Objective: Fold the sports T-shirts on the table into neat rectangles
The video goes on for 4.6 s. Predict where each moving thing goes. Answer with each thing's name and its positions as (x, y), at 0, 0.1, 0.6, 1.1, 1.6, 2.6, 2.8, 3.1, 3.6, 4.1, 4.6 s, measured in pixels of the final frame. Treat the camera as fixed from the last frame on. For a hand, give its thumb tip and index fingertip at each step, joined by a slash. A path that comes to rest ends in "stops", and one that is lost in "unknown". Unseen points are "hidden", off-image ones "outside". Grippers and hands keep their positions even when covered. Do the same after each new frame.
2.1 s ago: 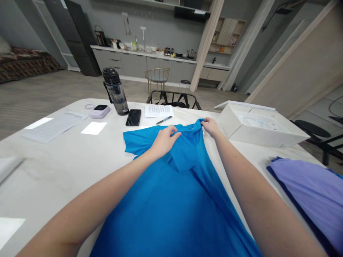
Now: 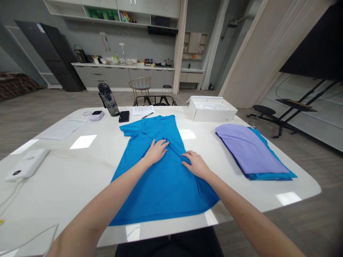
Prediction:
bright blue sports T-shirt: (158, 166) (159, 169) (158, 159) (155, 158) (153, 161) (151, 162) (151, 162) (154, 161) (158, 160) (162, 153) (161, 153)
left hand: (167, 149)/(170, 144) (171, 152)/(176, 148) (183, 158)/(185, 158) (165, 162)/(169, 161) (175, 214)/(183, 216) (157, 209)/(164, 210) (162, 200)/(167, 198) (160, 155)/(162, 152) (154, 127)/(152, 124) (160, 120)/(158, 121) (157, 119)/(155, 118)
right hand: (183, 162)/(181, 155) (189, 165)/(186, 159) (211, 186)/(214, 189) (185, 216)/(180, 209) (193, 221)/(192, 212) (192, 219)/(188, 213) (192, 203)/(189, 202) (181, 162)/(180, 163) (175, 125)/(175, 124) (172, 117)/(172, 117) (174, 115)/(174, 116)

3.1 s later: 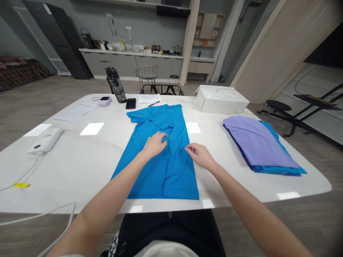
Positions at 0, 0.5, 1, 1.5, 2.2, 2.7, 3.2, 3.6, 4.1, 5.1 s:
bright blue sports T-shirt: (160, 146) (163, 147) (167, 141) (165, 141) (158, 143) (156, 137) (166, 141) (167, 141) (166, 139) (167, 149)
left hand: (165, 141)/(168, 138) (160, 114)/(159, 112) (167, 108)/(164, 109) (164, 107)/(162, 107) (133, 112)/(129, 112) (132, 96)/(130, 96) (176, 120)/(173, 116) (165, 110)/(167, 106) (161, 103)/(161, 104) (166, 130)/(165, 124)
right hand: (186, 149)/(185, 149) (181, 114)/(181, 113) (178, 107)/(179, 106) (180, 105)/(181, 105) (157, 105)/(157, 105) (156, 102)/(155, 103) (175, 105)/(176, 109) (175, 114)/(179, 115) (180, 110)/(181, 112) (172, 125)/(173, 121)

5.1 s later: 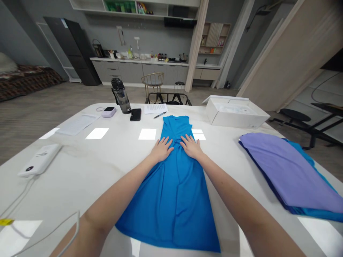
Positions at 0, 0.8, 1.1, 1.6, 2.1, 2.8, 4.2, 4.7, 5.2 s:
bright blue sports T-shirt: (174, 171) (177, 169) (174, 172) (174, 175) (179, 180) (180, 175) (183, 170) (183, 191) (184, 189)
left hand: (173, 148)/(172, 140) (171, 154)/(170, 148) (155, 180)/(155, 171) (127, 206)/(128, 203) (159, 252)/(168, 243) (173, 248)/(185, 242) (164, 213)/(169, 215) (166, 226)/(164, 225) (167, 225)/(165, 219)
right hand: (181, 142)/(181, 136) (184, 163)/(185, 154) (184, 163)/(185, 154) (165, 176)/(162, 169) (170, 188)/(163, 181) (186, 200)/(177, 195) (211, 210)/(210, 210) outside/(206, 238) (218, 238)/(217, 242)

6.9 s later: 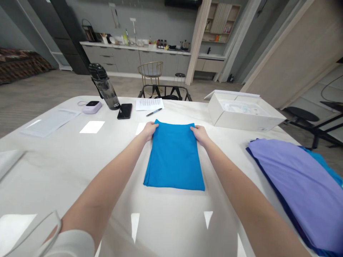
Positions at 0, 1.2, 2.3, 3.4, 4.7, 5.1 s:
bright blue sports T-shirt: (174, 153) (174, 152) (175, 158) (174, 159) (173, 163) (176, 182)
left hand: (162, 122)/(161, 122) (174, 139)/(172, 131) (148, 177)/(149, 175) (152, 178)/(147, 184) (146, 186)/(140, 199) (143, 213)/(136, 227)
right hand: (190, 125)/(189, 128) (175, 155)/(176, 144) (196, 175)/(202, 175) (197, 177)/(201, 175) (197, 187)/(205, 183) (205, 218)/(214, 216)

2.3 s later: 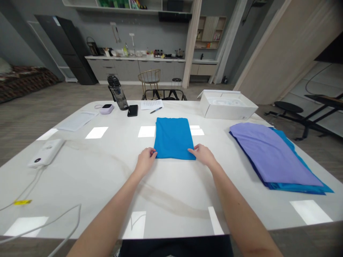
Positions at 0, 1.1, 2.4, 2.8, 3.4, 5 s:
bright blue sports T-shirt: (174, 138) (173, 138) (172, 140) (175, 151) (177, 167) (339, 155)
left hand: (155, 152)/(155, 152) (158, 150)/(154, 156) (154, 156)/(150, 164) (153, 170)/(150, 178) (162, 147)/(158, 139) (308, 104)/(304, 100)
right hand: (189, 149)/(194, 151) (189, 149)/(193, 149) (189, 155)/(195, 153) (195, 170)/(201, 170) (193, 151)/(196, 144) outside

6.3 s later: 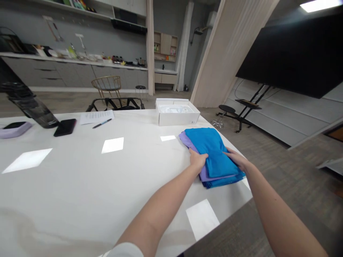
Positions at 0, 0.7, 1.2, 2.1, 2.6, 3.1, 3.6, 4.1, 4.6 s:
bright blue sports T-shirt: (211, 150) (57, 173) outside outside outside outside (95, 181) (105, 195) (118, 188)
stack of folded purple and blue T-shirts: (208, 164) outside outside hidden hidden hidden hidden hidden hidden
left hand: (208, 156)/(191, 148) (27, 178)/(34, 168) outside outside (4, 164)/(8, 158) (37, 152)/(48, 149) (121, 216)/(130, 215) (117, 160)/(112, 151) (135, 151)/(135, 150)
right hand: (220, 152)/(218, 148) (69, 181)/(88, 157) outside (134, 152)/(137, 154) (131, 155)/(135, 157) (130, 155)/(134, 157) (122, 165)/(124, 161) (122, 203)/(121, 205) (119, 201)/(129, 198)

